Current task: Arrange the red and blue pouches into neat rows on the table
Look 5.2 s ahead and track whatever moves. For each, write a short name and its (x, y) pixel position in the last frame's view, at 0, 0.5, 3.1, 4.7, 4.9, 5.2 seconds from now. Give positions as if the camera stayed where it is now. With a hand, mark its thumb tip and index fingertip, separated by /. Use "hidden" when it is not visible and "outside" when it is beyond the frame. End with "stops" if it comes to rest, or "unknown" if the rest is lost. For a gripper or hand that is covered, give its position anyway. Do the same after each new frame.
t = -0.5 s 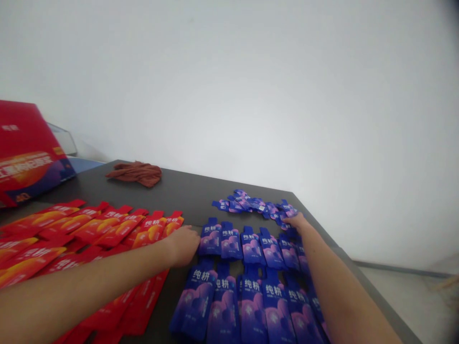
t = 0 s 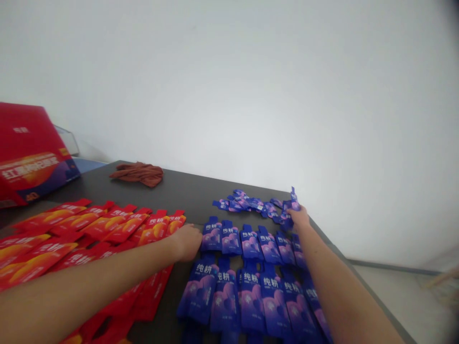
blue pouch: hidden (295, 240) hidden outside outside outside
blue pouch: hidden (315, 219) hidden hidden hidden outside
left hand: (195, 249)/(198, 249) (216, 242)/(226, 231) outside outside outside outside

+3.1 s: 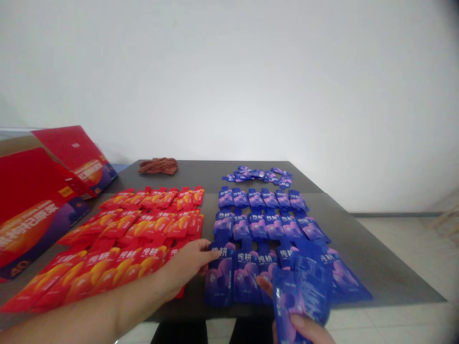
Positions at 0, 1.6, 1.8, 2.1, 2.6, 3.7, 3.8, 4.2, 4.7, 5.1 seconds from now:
blue pouch: hidden (250, 248) (262, 263) (262, 285) (242, 222) hidden hidden (242, 227) stops
blue pouch: hidden hidden (320, 286) (308, 252) (305, 231) (277, 239) (276, 239) (271, 221) stops
left hand: (223, 251)/(216, 255) (239, 245)/(237, 248) (256, 277)/(252, 269) (254, 277)/(259, 281) (241, 219)/(238, 223) (267, 233)/(260, 244) (268, 229)/(264, 240) (240, 206)/(246, 206) (234, 214)/(241, 212) (226, 203)/(233, 201)

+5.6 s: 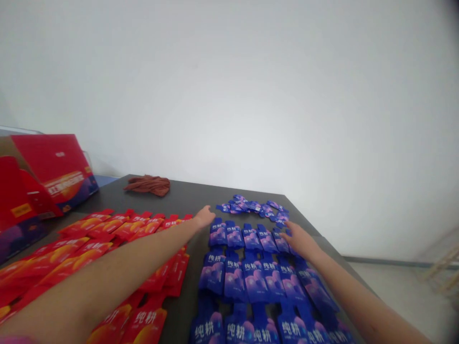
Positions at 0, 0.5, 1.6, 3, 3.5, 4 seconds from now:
blue pouch: hidden (225, 209) (231, 214) (276, 333) (266, 336) (256, 340)
blue pouch: hidden hidden (237, 203) outside outside outside
right hand: (282, 232)/(283, 223) (247, 212)/(248, 204) (235, 209)/(237, 204) outside/(298, 328) unknown

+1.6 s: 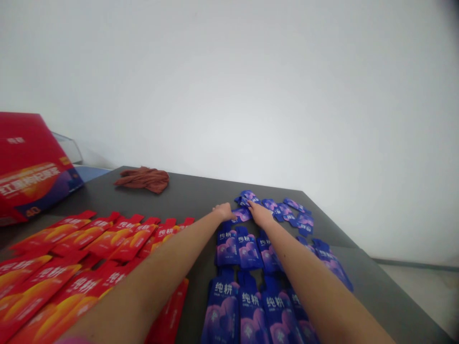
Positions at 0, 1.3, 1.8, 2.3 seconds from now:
blue pouch: (240, 215) outside outside outside
blue pouch: (247, 202) outside outside outside
left hand: (235, 210)/(231, 208) outside outside outside
right hand: (245, 209)/(248, 203) outside unknown

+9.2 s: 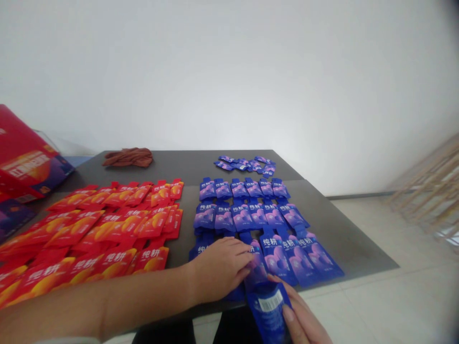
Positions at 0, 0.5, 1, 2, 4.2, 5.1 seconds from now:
blue pouch: hidden (280, 316) (298, 286) (297, 258) stops
blue pouch: hidden hidden hidden (267, 169) hidden (322, 248)
left hand: (251, 272)/(257, 263) (269, 303)/(269, 302) outside/(296, 334) (224, 236)/(232, 233) (181, 185)/(183, 188) (282, 224)/(282, 235)

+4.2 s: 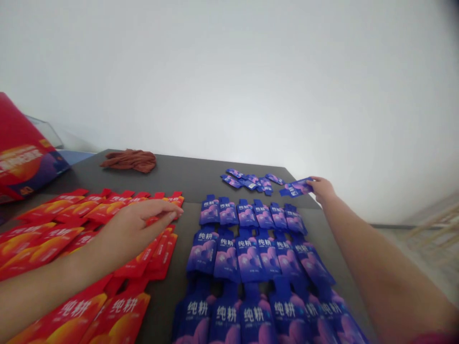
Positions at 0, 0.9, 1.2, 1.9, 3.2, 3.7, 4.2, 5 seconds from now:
blue pouch: hidden outside outside (355, 341) (353, 335) (343, 323) hidden hidden
bunch of blue pouches: (263, 185) (263, 185) (263, 185) (263, 185) (263, 185) (263, 185) (249, 184) (248, 178)
left hand: (180, 216)/(182, 216) (322, 316)/(316, 323) (278, 288)/(280, 298) (263, 287)/(264, 297) (241, 279)/(237, 289) (209, 206)/(212, 199) (202, 196)/(206, 190) (212, 201)/(217, 204)

